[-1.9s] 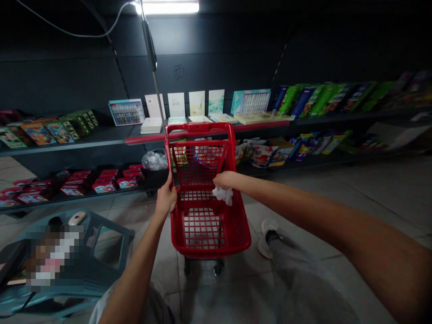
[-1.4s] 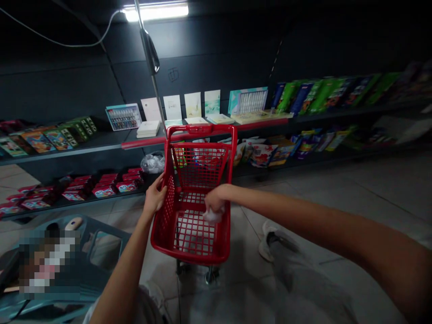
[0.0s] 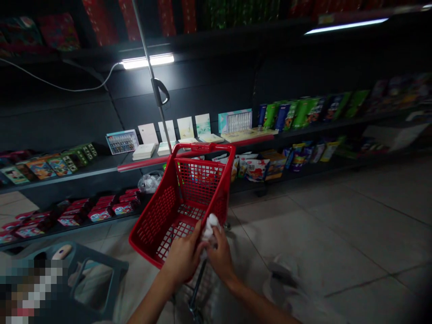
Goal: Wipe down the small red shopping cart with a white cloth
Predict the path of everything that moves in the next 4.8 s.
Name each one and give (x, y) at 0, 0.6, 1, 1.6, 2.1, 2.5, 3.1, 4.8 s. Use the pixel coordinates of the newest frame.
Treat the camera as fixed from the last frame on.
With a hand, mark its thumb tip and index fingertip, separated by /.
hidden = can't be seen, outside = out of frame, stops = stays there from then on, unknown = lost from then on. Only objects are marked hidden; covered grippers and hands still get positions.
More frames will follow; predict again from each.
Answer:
small red shopping cart: (186, 209) (188, 206) (191, 205) (197, 204) (198, 201) (199, 202) (197, 203) (189, 201)
white cloth: (211, 227) (231, 199) (192, 244) (225, 220) (207, 231) (220, 232) (195, 251) (207, 235)
left hand: (204, 243)/(201, 221) (197, 249)/(193, 221) (190, 240)/(193, 222) (193, 235)/(197, 221) (185, 230)/(180, 237) (190, 230)/(185, 241) (183, 231)/(177, 244) (177, 223)/(170, 228)
right hand: (208, 238)/(208, 221) (231, 201)/(231, 192) (190, 255)/(187, 243) (219, 227)/(221, 219) (211, 237)/(205, 235) (212, 237)/(215, 229) (200, 253)/(193, 250) (209, 232)/(210, 228)

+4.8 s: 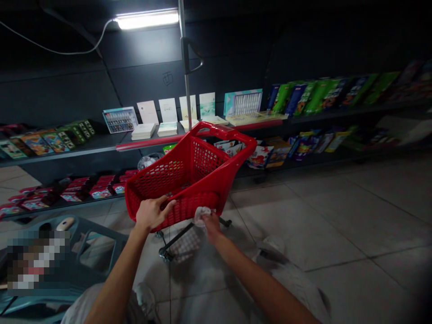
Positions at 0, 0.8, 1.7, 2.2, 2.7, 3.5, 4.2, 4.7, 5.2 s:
small red shopping cart: (187, 182) (188, 187) (176, 185) (173, 184) (170, 187) (166, 184) (166, 193) (166, 199) (161, 210)
white cloth: (203, 215) (249, 189) hidden hidden (204, 186) (205, 204) (223, 158) (226, 161) (230, 184)
left hand: (174, 202)/(167, 206) (152, 194)/(153, 199) (201, 209)/(199, 196) (175, 200)/(179, 197) (172, 202)/(176, 198) (182, 217)/(182, 204) (133, 211)/(140, 216) (105, 221)/(120, 227) (72, 220)/(91, 229)
right hand: (205, 212)/(206, 209) (251, 191)/(250, 184) unknown

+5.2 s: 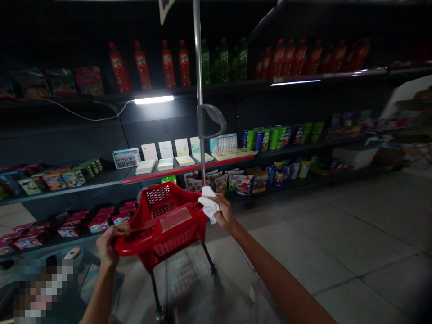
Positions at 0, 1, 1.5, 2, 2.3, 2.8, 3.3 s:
small red shopping cart: (167, 225) (166, 223) (165, 223) (173, 218) (177, 214) (176, 209) (176, 208)
white cloth: (209, 203) hidden hidden hidden (183, 212) (186, 208) (210, 200)
left hand: (114, 229)/(121, 238) (175, 223)/(176, 216) (156, 222)/(163, 216) (140, 212)/(148, 204) (132, 206)/(137, 200) (165, 220)/(164, 214) (152, 214)/(149, 210)

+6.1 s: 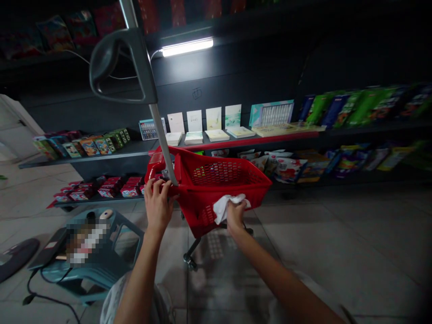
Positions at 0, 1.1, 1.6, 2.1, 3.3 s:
white cloth: hidden (248, 202) (220, 197) (252, 194) (227, 192)
left hand: (174, 194)/(171, 182) (179, 191)/(177, 180) (182, 191)/(179, 179) (183, 191)/(180, 179) (185, 191)/(181, 179)

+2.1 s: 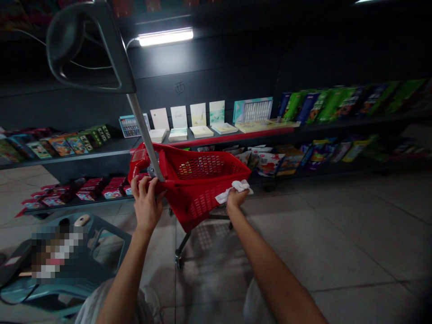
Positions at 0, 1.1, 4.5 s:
white cloth: (234, 190) (209, 189) hidden
right hand: (229, 190)/(236, 183) (211, 196)/(205, 187) unknown

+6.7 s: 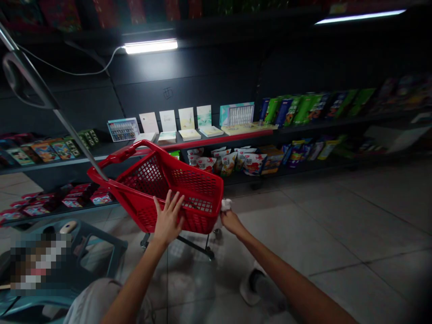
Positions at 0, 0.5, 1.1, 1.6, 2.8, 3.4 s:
small red shopping cart: (165, 193) (155, 195) (154, 197) (165, 200) (190, 204) (185, 206)
white cloth: (226, 205) (224, 200) (221, 192) (220, 191) (211, 196) (209, 195)
left hand: (179, 214)/(183, 196) (202, 231)/(203, 226) (205, 238)/(202, 233) (201, 253)/(198, 251) (174, 235)/(166, 246) (155, 214)/(155, 195)

